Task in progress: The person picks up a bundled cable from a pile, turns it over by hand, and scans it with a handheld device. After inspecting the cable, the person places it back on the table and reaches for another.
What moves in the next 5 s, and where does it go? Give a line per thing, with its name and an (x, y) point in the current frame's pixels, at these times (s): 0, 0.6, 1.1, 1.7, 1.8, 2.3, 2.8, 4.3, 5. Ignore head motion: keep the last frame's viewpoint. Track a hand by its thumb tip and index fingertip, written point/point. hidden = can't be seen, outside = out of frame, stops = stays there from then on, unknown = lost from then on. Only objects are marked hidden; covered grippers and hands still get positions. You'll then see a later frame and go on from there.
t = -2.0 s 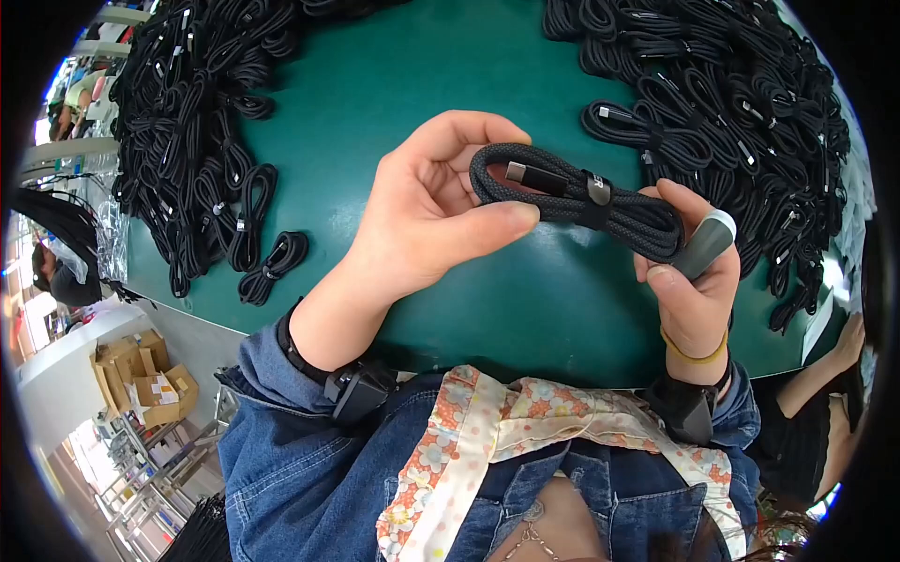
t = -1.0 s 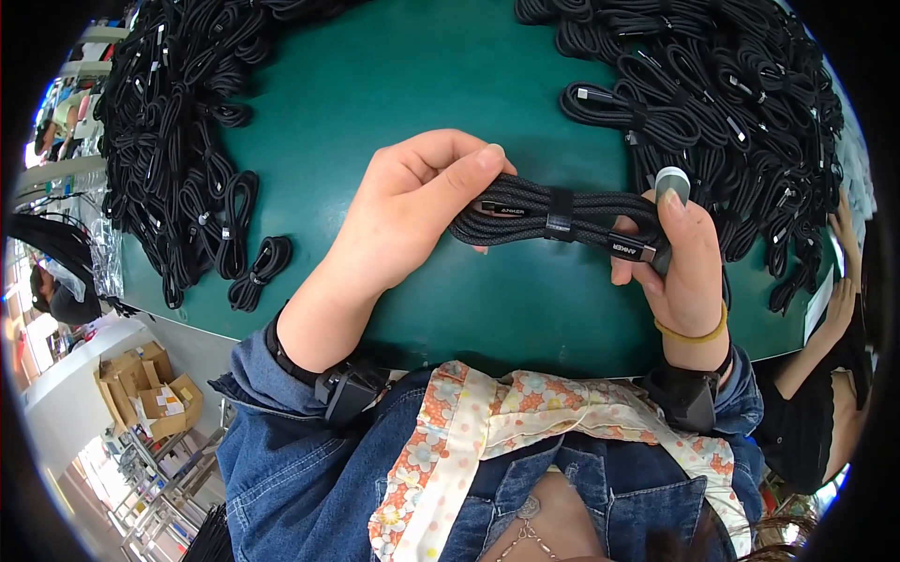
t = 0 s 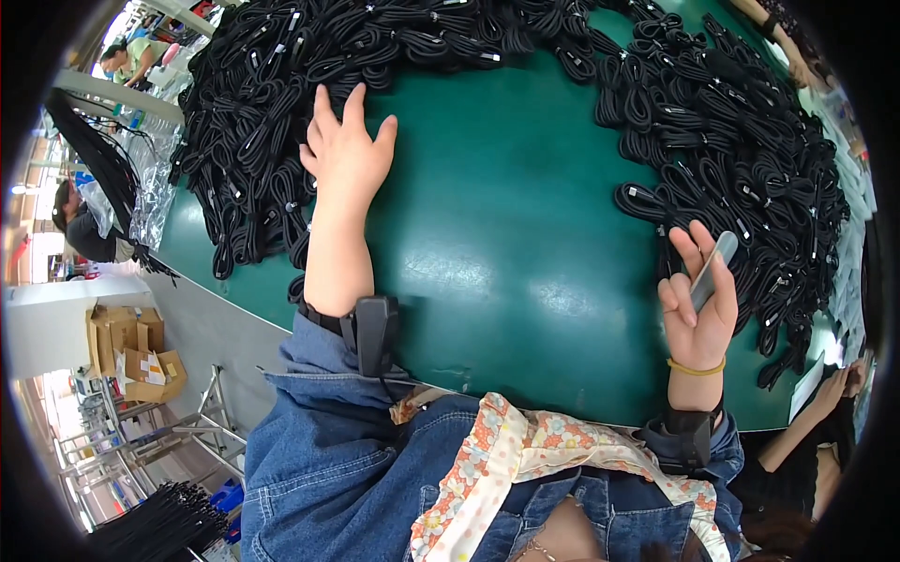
gray handheld tool: (712, 273) (706, 276) (699, 275) (699, 291) (701, 293) (701, 290) (692, 277) (714, 276) (689, 276)
bundled black cable: hidden hidden (525, 179) (613, 272) (614, 272) (610, 272) (614, 265) hidden hidden
bundled black cable: hidden hidden hidden hidden hidden hidden hidden (482, 190) (582, 258)
left hand: (386, 116)/(359, 106) (411, 149)/(384, 127) (505, 223)/(503, 178) (555, 285)/(595, 239) (555, 280)/(594, 236) (560, 285)/(586, 226) (583, 271)/(586, 237) (497, 218)/(503, 178) (555, 270)/(578, 233)
right hand: (724, 259)/(698, 224) (707, 270)/(686, 247) (698, 271)/(678, 255) (661, 306)/(667, 252) (659, 309)/(669, 253) (665, 307)/(667, 247) (689, 275)/(654, 258) (725, 265)/(697, 232) (661, 285)/(655, 252)

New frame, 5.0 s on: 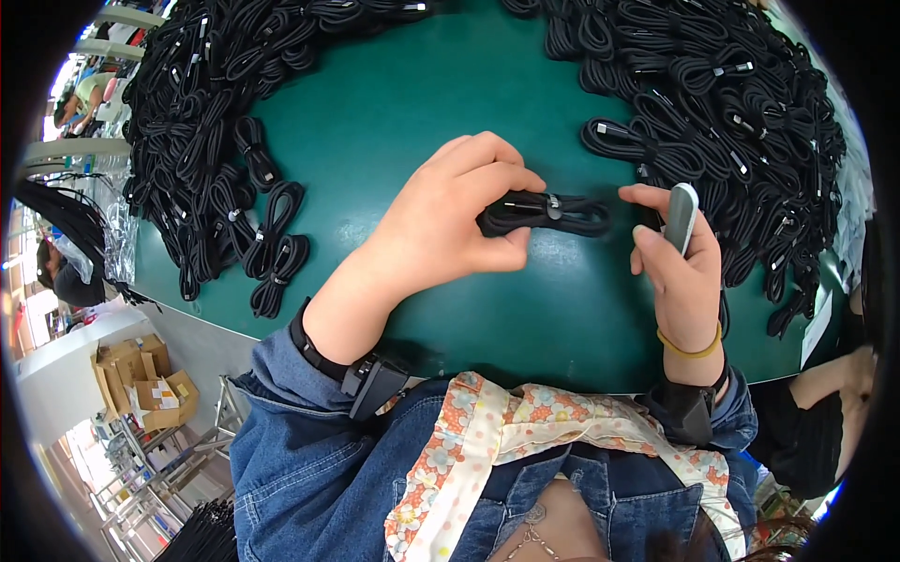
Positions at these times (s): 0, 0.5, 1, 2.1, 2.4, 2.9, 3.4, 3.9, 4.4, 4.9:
gray handheld tool: (679, 222) (684, 238) (683, 243) (753, 207) (665, 197) (623, 203) (613, 213) (668, 233) (681, 243) (658, 250)
bundled black cable: (546, 214) (570, 222) (577, 239) hidden hidden hidden hidden hidden hidden hidden
bundled black cable: (280, 275) (280, 275) (280, 275) (280, 275) (294, 254) (318, 220) (403, 235) (535, 206) (544, 213) (538, 233)
left hand: (515, 233)/(536, 185) (540, 254)/(540, 177) (537, 203)/(541, 195) (457, 134)/(459, 129) (370, 252)/(348, 190) (329, 235)/(308, 201) (422, 253)/(403, 198) (514, 239)/(495, 154) (522, 253)/(501, 164) (500, 203)/(501, 208)
right hand: (646, 235)/(635, 195) (645, 255)/(643, 197) (669, 255)/(639, 244) (756, 185)/(736, 146) (645, 194)/(625, 172) (599, 217)/(581, 204) (584, 229)/(567, 205) (617, 254)/(625, 178) (629, 262)/(639, 180) (616, 273)/(615, 214)

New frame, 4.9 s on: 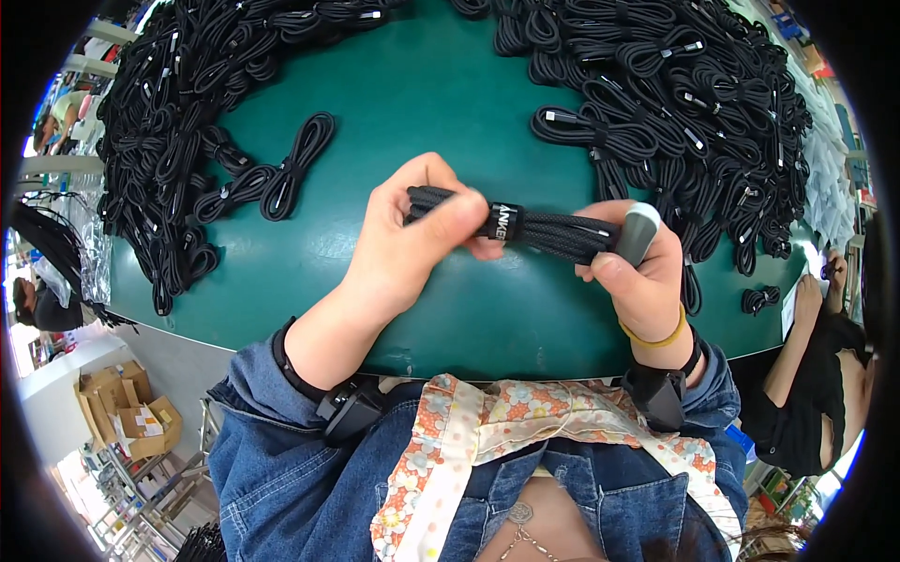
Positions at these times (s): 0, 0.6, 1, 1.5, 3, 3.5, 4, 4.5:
gray handheld tool: (634, 236) (633, 217) (640, 196) (651, 190) (684, 200) (637, 218) (659, 223) (643, 219)
bundled black cable: (509, 225) (519, 231) (537, 227) (545, 224) hidden hidden hidden hidden
bundled black cable: (297, 166) (297, 166) (297, 166) (297, 166) (311, 154) (511, 192) (529, 208) (518, 215)
left hand: (471, 197)/(473, 204) (444, 151)/(474, 241) (488, 175)/(498, 226) (508, 256)/(517, 203) (319, 164)/(297, 126) (474, 229)/(464, 134) (492, 250)/(480, 152) (467, 187)/(477, 207)
right hand: (593, 262)/(588, 204) (620, 212)/(588, 230) (625, 186)/(610, 240) (636, 176)/(621, 236) (707, 177)/(657, 157) (617, 221)/(592, 170) (621, 237)/(620, 163) (631, 224)/(591, 195)

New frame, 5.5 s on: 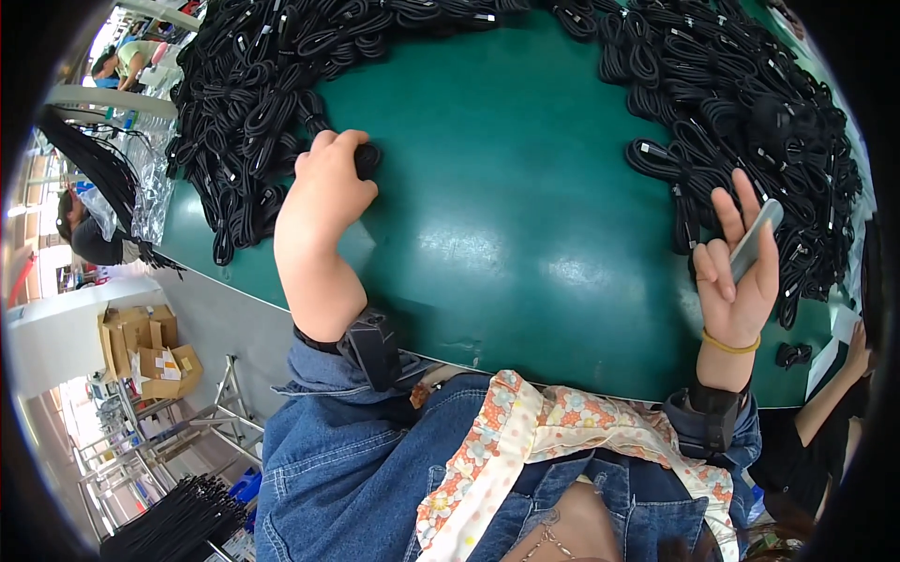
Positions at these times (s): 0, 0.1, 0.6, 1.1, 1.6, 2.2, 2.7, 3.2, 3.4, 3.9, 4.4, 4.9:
gray handheld tool: (752, 242) (733, 240) (697, 249) (723, 269) (721, 267) (721, 249) (723, 252) (710, 238) (710, 238) (712, 240) stops
bundled black cable: (359, 159) (393, 166) (599, 220) (619, 222) (624, 218) (627, 237) (630, 238) (625, 244) (628, 257) stops
left hand: (360, 178)/(358, 140) (381, 183)/(387, 141) (568, 249)/(574, 163) (573, 244)/(577, 160) (576, 230)/(574, 150) (575, 187)/(568, 242) (580, 195)/(569, 240) (598, 249)/(572, 257) (604, 263)/(576, 268) (607, 261)/(584, 276) (604, 263)/(577, 265) (603, 268)/(575, 268)
right hand: (758, 223)/(731, 186) (747, 229)/(719, 190) (686, 260)/(669, 207) (679, 303)/(681, 228) (682, 295)/(683, 223) (704, 253)/(673, 226) (705, 257)/(676, 230) (688, 242)/(671, 232) (692, 245)/(673, 243) (696, 254)/(687, 270) (689, 261)/(681, 263) (688, 265)/(678, 260)

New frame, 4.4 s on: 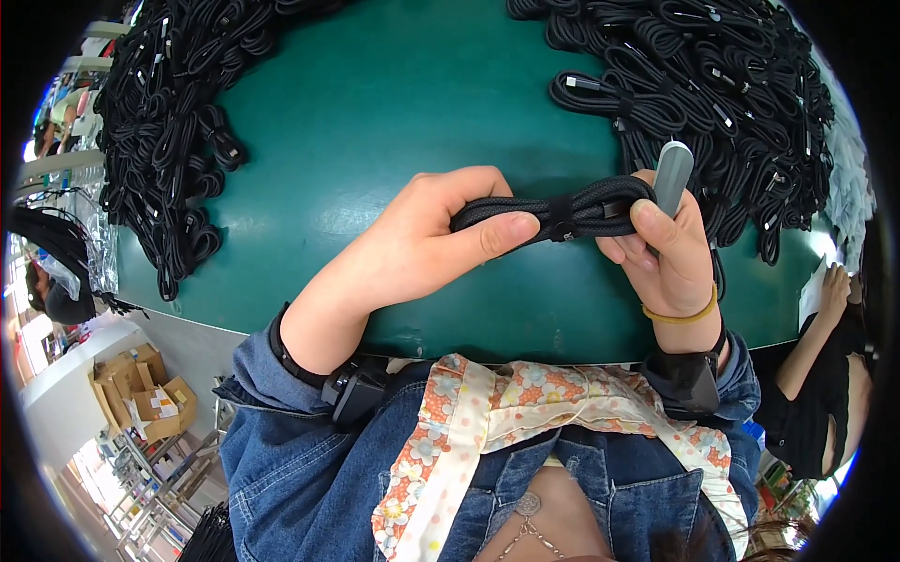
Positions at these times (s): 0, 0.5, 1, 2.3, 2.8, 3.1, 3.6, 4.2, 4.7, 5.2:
gray handheld tool: (671, 181) (672, 185) (604, 209) (590, 150) (615, 146) (610, 148) (593, 167) (579, 163) (527, 183) (555, 172)
bundled black cable: (554, 216) (553, 219) (523, 271) hidden hidden hidden hidden hidden hidden hidden
bundled black cable: (221, 138) (221, 138) (221, 138) (217, 144) (542, 193) (551, 172) (538, 194) (509, 191) (471, 186) (494, 175)
left hand: (530, 226)/(503, 232) (531, 233)/(501, 235) (472, 175)/(455, 183) (207, 156)/(199, 142) (405, 116)/(442, 133) (453, 148)/(459, 118) (435, 185)/(438, 133) (411, 180)/(402, 145) (364, 168)/(366, 130) (403, 169)/(388, 134)
right hand: (640, 209)/(631, 210) (640, 214)/(626, 208) (589, 224)/(579, 219) (566, 171)/(541, 163) (601, 154)/(559, 145) (590, 164)/(558, 146) (573, 178)/(557, 195) (560, 175)/(537, 195) (514, 246)/(505, 177) (534, 224)/(521, 167)

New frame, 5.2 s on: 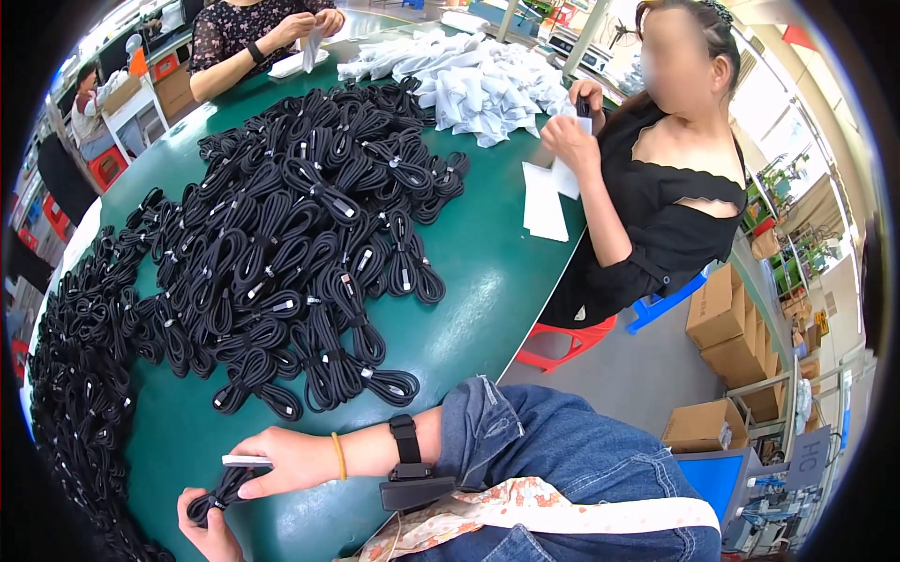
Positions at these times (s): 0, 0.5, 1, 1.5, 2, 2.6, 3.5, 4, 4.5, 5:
gray handheld tool: (247, 461) (265, 446) (264, 442) (262, 427) (276, 360) (269, 399) (267, 415) (262, 439) (275, 431) (264, 424)
bundled black cable: (225, 492) (234, 491) (240, 494) (256, 476) (193, 282) hidden hidden hidden hidden hidden
bundled black cable: hidden hidden hidden hidden hidden (133, 517) (230, 471) (229, 482) (236, 481) (247, 479)
left hand: (211, 509)/(200, 493) (233, 501)/(206, 478) (236, 502)/(201, 474) (186, 497)/(204, 476) (157, 488)/(162, 486) (148, 532)/(125, 523) (239, 496)/(189, 457) (239, 506)/(201, 476) (242, 504)/(199, 476) (232, 497)/(217, 471)
right hand: (254, 497)/(240, 470) (260, 472)/(246, 463) (255, 463)/(252, 456) (258, 436)/(263, 447) (267, 347)/(240, 353) (264, 396)/(236, 393) (258, 445)/(244, 416) (265, 465)/(234, 429) (275, 467)/(250, 431) (256, 441)/(264, 442)

